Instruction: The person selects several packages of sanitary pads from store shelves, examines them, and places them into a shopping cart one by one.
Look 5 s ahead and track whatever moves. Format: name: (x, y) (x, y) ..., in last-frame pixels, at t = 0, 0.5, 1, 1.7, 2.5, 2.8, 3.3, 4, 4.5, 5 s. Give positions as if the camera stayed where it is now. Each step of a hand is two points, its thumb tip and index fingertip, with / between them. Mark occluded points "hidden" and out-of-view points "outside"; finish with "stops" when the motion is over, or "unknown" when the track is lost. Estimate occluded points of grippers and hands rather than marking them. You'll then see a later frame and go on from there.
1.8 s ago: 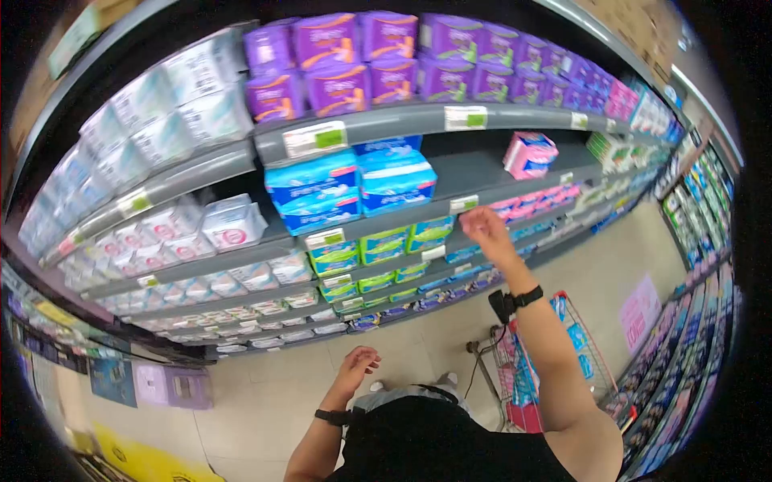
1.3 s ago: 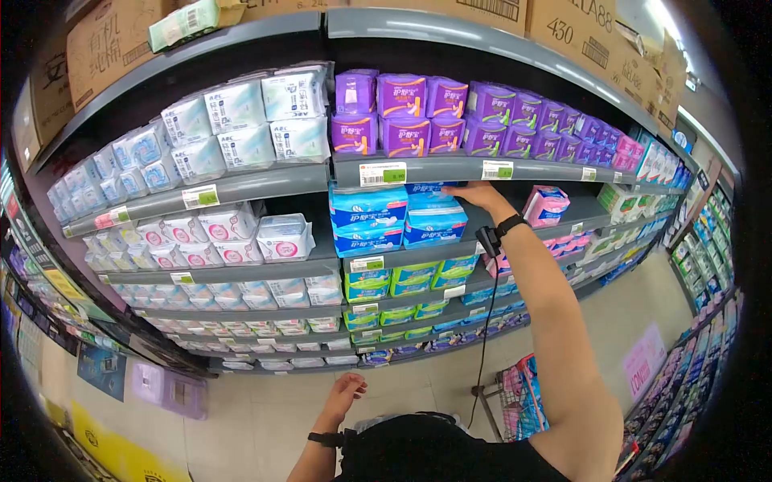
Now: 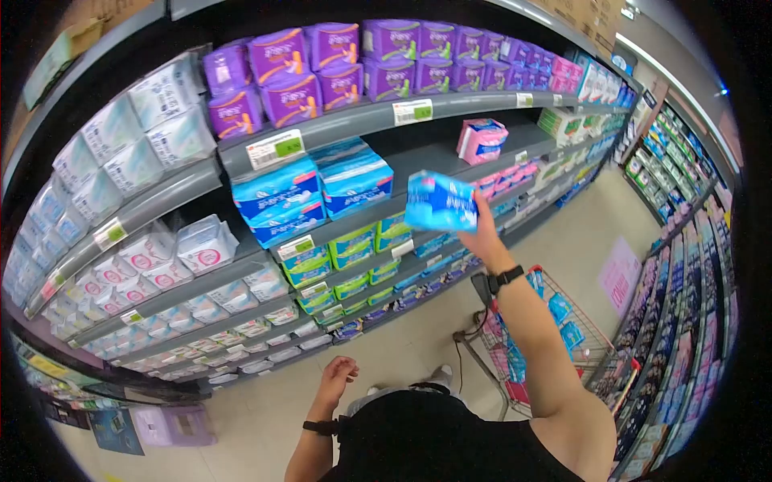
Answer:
blue sanitary pad pack with white stripe: (440, 202) (403, 337) (454, 346) (496, 339) (508, 330) (510, 327) (503, 333) (463, 337) (437, 326) (439, 331)
small turquoise sanitary pad pack: hidden (522, 323) (522, 323) (521, 326) (521, 331) (520, 327) (538, 284) (512, 229) (471, 270) (446, 297)
left hand: (352, 364)/(354, 364) (371, 328)/(393, 331) (448, 336)/(446, 329) (496, 331)/(483, 324) (510, 321)/(498, 314) (512, 319)/(499, 313) (504, 324)/(494, 316) (462, 332)/(450, 324) (428, 319)/(419, 306) (432, 321)/(421, 309)
right hand: (477, 191)/(455, 190) (423, 346)/(425, 314) (493, 316)/(486, 306) (509, 319)/(512, 310) (514, 324)/(509, 321) (514, 324)/(510, 324) (555, 283)/(536, 277) (525, 224)/(504, 218) (491, 282)/(475, 273) (464, 310)/(450, 291)

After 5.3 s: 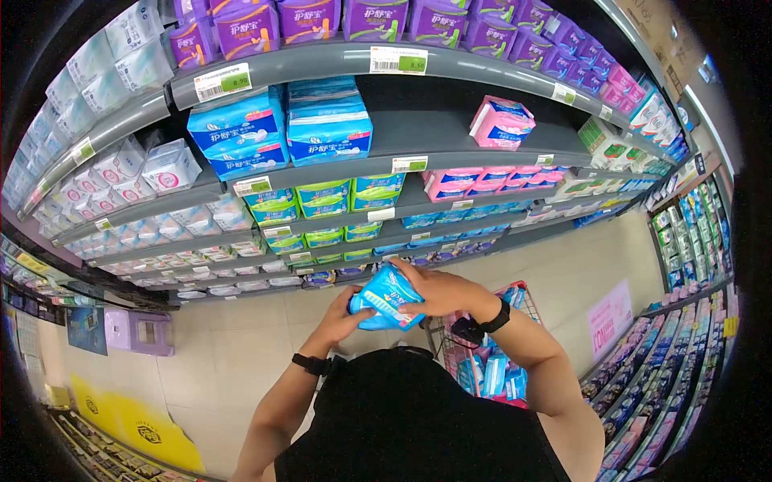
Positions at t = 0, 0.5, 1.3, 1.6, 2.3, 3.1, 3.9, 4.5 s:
blue sanitary pad pack with white stripe: (376, 316) (390, 321) (374, 335) (380, 338) (376, 309) (421, 296) (402, 299) (430, 323)
small turquoise sanitary pad pack: (391, 296) (440, 125) (398, 128) (401, 127) stops
left hand: (374, 311)/(368, 294) (377, 318)/(373, 299) (358, 330)/(355, 311) (365, 331)/(361, 315) (364, 323)/(349, 292) (410, 316)/(396, 282) (382, 320)/(368, 282) (407, 348)/(403, 309)
right hand: (407, 312)/(396, 260) (460, 144)/(456, 105) (426, 131)/(404, 104) (431, 138)/(408, 101) (393, 287)/(384, 295) (439, 295)/(431, 281) (411, 320)/(425, 274) (439, 329)/(438, 308)

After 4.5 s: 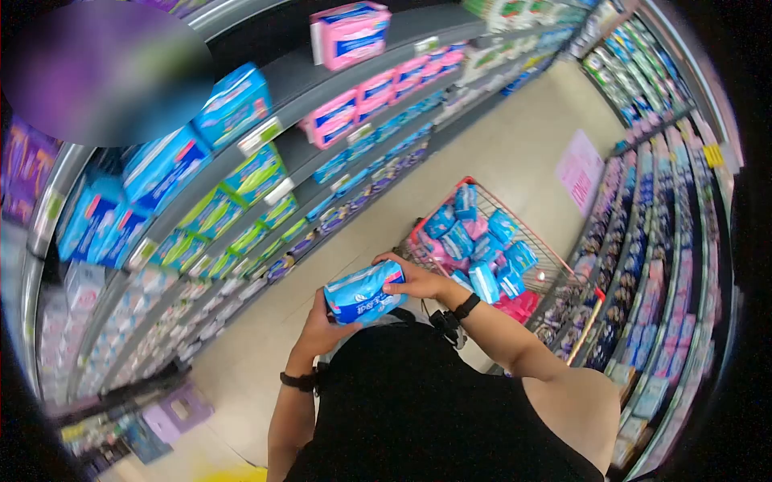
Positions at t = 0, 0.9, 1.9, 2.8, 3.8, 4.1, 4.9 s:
blue sanitary pad pack with white stripe: (364, 293) (500, 266) stops
large blue sanitary pad pack: (87, 217) (87, 217) (90, 221) (97, 206) (230, 351) (287, 301) (304, 279)
left hand: (360, 323)/(337, 284) (352, 294)/(353, 288) (101, 244)/(56, 254) (102, 203)/(61, 215) (185, 406)/(187, 331) (279, 331)/(248, 281) (287, 294)/(264, 272)
right hand: (383, 288)/(374, 264) (377, 299)/(378, 301) (377, 278)/(378, 282) (400, 298)/(396, 294) (340, 226)/(327, 234) (290, 278)/(256, 260) (319, 258)/(308, 245)

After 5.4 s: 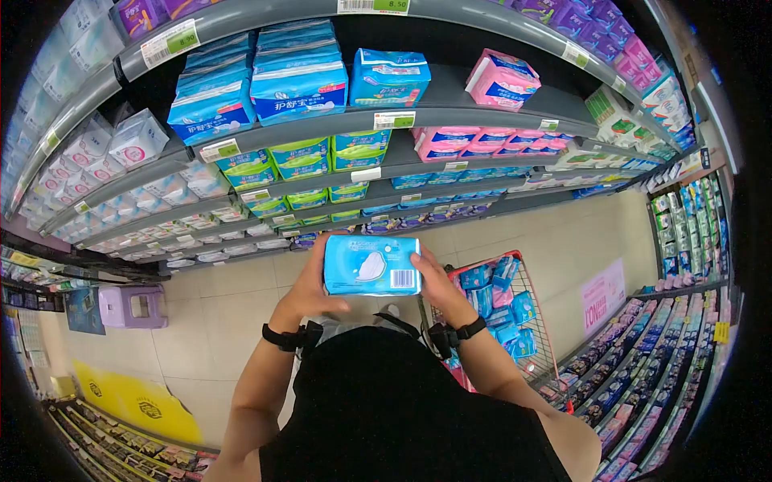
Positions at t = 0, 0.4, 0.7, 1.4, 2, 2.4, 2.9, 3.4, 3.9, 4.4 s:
large blue sanitary pad pack: (373, 265) (395, 280) (396, 279) (390, 274) (402, 270) (426, 277) (466, 295) (503, 307) (531, 336) (485, 305)
left hand: (355, 304)/(346, 237) (385, 316)/(376, 257) (385, 310)/(366, 250) (388, 307)/(362, 251) (386, 297)/(364, 242) (406, 300)/(399, 259) (457, 336)/(475, 293) (498, 315)/(492, 279) (526, 328)/(530, 305) (512, 298)/(511, 291)
right hand: (411, 253)/(398, 241) (435, 252)/(413, 244) (443, 264)/(421, 246) (432, 249)/(417, 234) (430, 287)/(428, 238) (457, 278)/(459, 230) (481, 282)/(471, 266) (522, 296)/(517, 291) (542, 340)/(540, 332) (490, 324)/(494, 320)

